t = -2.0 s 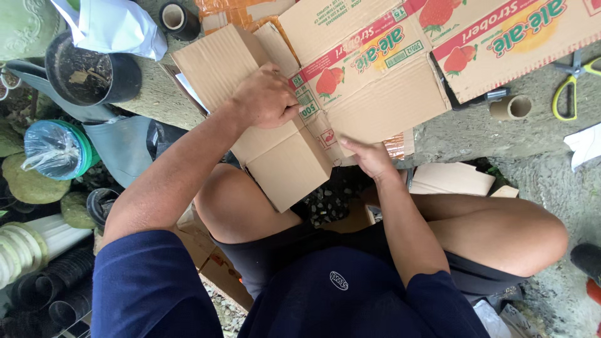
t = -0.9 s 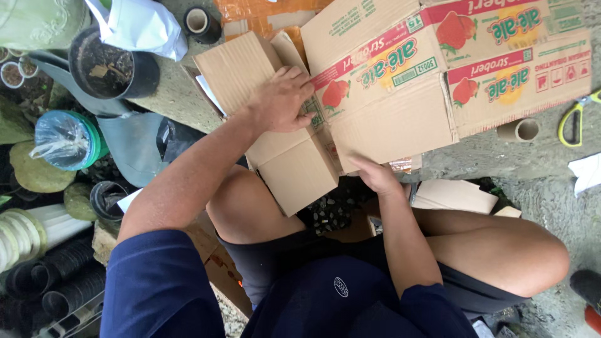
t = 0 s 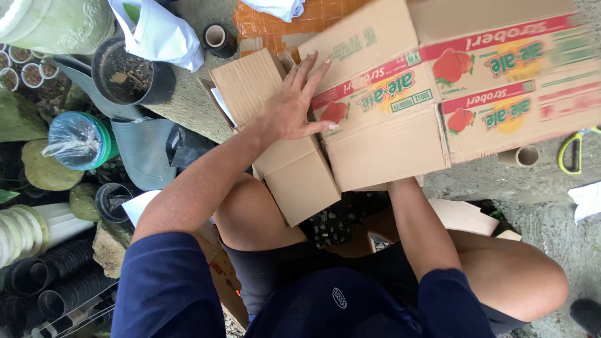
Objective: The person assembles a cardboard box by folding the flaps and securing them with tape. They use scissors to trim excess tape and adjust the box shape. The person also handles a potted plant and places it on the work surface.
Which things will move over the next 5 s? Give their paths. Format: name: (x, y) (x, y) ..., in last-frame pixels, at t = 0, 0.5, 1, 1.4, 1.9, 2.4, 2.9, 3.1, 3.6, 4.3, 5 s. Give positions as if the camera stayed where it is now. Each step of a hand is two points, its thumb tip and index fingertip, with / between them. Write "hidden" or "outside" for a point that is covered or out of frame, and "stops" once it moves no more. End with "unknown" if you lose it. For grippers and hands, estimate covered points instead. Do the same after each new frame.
partly folded Ale-ale cardboard box: (371, 108) (363, 99) (352, 111) (327, 116) (325, 117) (329, 115) (298, 132) (290, 148) (309, 199) (317, 217) (375, 96)
left hand: (335, 130)/(323, 61) (333, 129)/(319, 58) (284, 105)/(258, 69) (252, 153)/(249, 135) (267, 145)/(262, 125) (265, 136)/(248, 117) (207, 147)/(217, 137) (197, 171)/(223, 158) (223, 235)/(252, 214) (226, 247)/(251, 224) (273, 112)/(294, 105)
right hand: (389, 133)/(377, 108) (373, 119)/(362, 97) (362, 119)/(350, 100) (360, 119)/(348, 101) (366, 119)/(352, 100) (355, 116)/(340, 96) (296, 141)/(277, 125) (290, 156)/(270, 143) (313, 197)/(296, 187) (422, 259)/(393, 214) (463, 137)/(445, 108)

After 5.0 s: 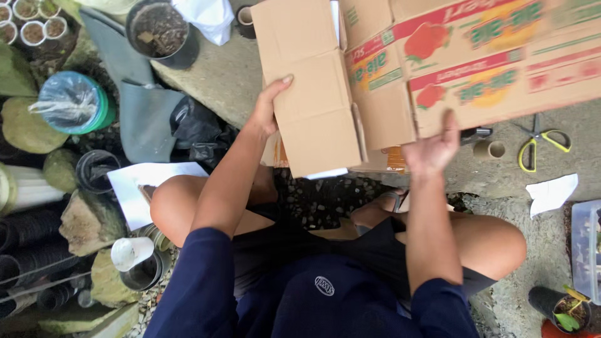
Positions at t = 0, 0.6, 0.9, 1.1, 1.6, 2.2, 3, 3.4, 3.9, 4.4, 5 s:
partly folded Ale-ale cardboard box: (380, 75) (378, 87) (367, 86) (368, 88) (368, 88) (363, 98) (366, 89) (364, 84) (360, 87) (359, 91) (352, 90)
left hand: (287, 79)/(303, 80) (296, 77)/(304, 77) (291, 70)/(286, 76) (303, 78)/(291, 75) (304, 77)/(293, 73) (318, 180)/(298, 129) (314, 172)/(306, 133) (308, 165)/(306, 133) (331, 88)/(273, 49) (320, 76)/(267, 31) (332, 96)/(326, 86)
right hand: (451, 114)/(437, 91) (364, 120)/(385, 104) (326, 83)/(331, 83) (327, 82)/(330, 84) (329, 81)/(333, 84) (326, 85)/(327, 81) (324, 81)/(324, 80) (322, 82)/(320, 81) (315, 88)/(318, 77) (328, 90)/(320, 74) (322, 101)/(318, 86)

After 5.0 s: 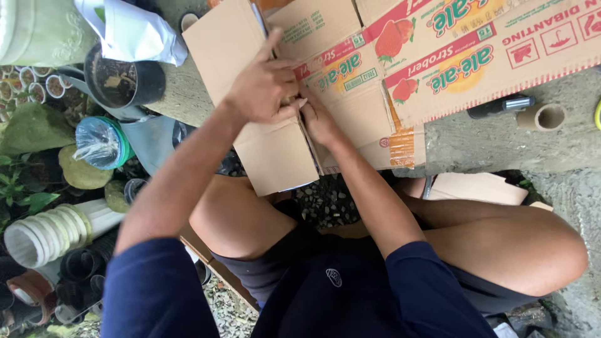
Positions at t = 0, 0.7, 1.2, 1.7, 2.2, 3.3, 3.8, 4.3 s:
yellow-handled scissors: (598, 113) (598, 113) (598, 113) (598, 113) (598, 113) (598, 113) (586, 104) (560, 86)
left hand: (301, 103)/(295, 90) (299, 97)/(283, 91) (300, 102)/(289, 91) (297, 90)/(289, 83) (294, 87)/(290, 83) (301, 67)/(294, 70) (293, 80)/(288, 78) (293, 79)/(289, 74)
right hand: (304, 99)/(298, 80) (301, 95)/(294, 79) (303, 93)/(298, 75) (300, 90)/(296, 75) (310, 107)/(297, 88) outside unknown

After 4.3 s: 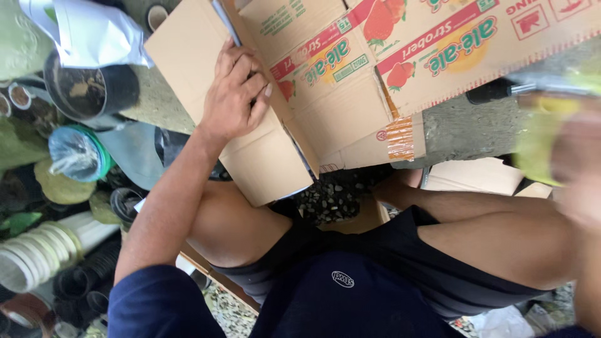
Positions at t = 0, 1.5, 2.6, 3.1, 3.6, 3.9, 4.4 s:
partly folded Ale-ale cardboard box: (310, 80) (302, 85) (303, 96) (309, 85) (307, 79) (302, 76) (287, 88)
yellow-handled scissors: (549, 117) (267, 61) (497, 154) outside outside stops
left hand: (268, 91)/(263, 87) (260, 96)/(256, 92) (254, 92)/(254, 89) (261, 88)/(257, 85) (257, 88)/(254, 85) (257, 90)/(255, 86) (253, 92)/(238, 69)
right hand: (518, 132)/(520, 104) (292, 91)/(292, 91) (492, 198)/(493, 192) outside (363, 116)/(375, 113) (346, 115)/(345, 110) (289, 172)/(290, 143)

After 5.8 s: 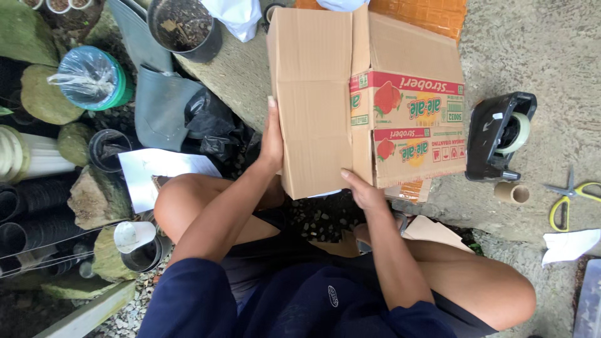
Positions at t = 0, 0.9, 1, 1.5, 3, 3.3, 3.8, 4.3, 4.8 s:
partly folded Ale-ale cardboard box: (355, 105) (345, 115) (345, 116) (360, 109) (390, 95) (389, 96) (389, 94) (388, 95) (383, 98)
left hand: (273, 103)/(290, 101) (288, 121)/(258, 103) (286, 121)/(263, 105) (294, 115)/(276, 105) (315, 97)/(285, 69) (344, 55)/(341, 47) (366, 56)/(340, 46) (368, 55)/(344, 50) (357, 47)/(340, 43)
right hand: (344, 172)/(343, 159) (355, 183)/(356, 194) (387, 177)/(391, 185) (430, 148)/(436, 146) (326, 75)/(343, 50) (330, 81)/(344, 54) (333, 81)/(348, 59) (330, 70)/(347, 55) (335, 106)/(346, 94)

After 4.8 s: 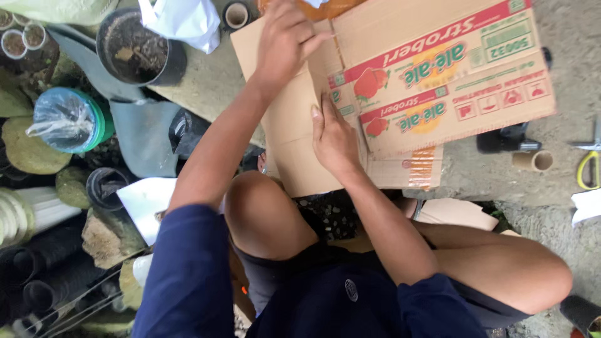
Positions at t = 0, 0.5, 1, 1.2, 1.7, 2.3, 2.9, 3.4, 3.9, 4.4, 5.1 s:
left hand: (327, 43)/(307, 40) (318, 113)/(252, 66) (301, 107)/(243, 73) (303, 109)/(243, 77) (306, 103)/(265, 86) (300, 104)/(269, 90) (301, 119)/(278, 102) (298, 121)/(279, 109) (294, 122)/(281, 113) (298, 120)/(281, 111) (304, 125)/(282, 115)
right hand: (315, 113)/(325, 95) (332, 105)/(331, 83) (324, 77)/(327, 57) (321, 74)/(324, 54) (330, 77)/(331, 80) (306, 103)/(326, 81) (310, 100)/(328, 95) (335, 92)/(333, 94) (338, 104)/(336, 105) (332, 86)/(329, 77) (326, 60)/(316, 53)

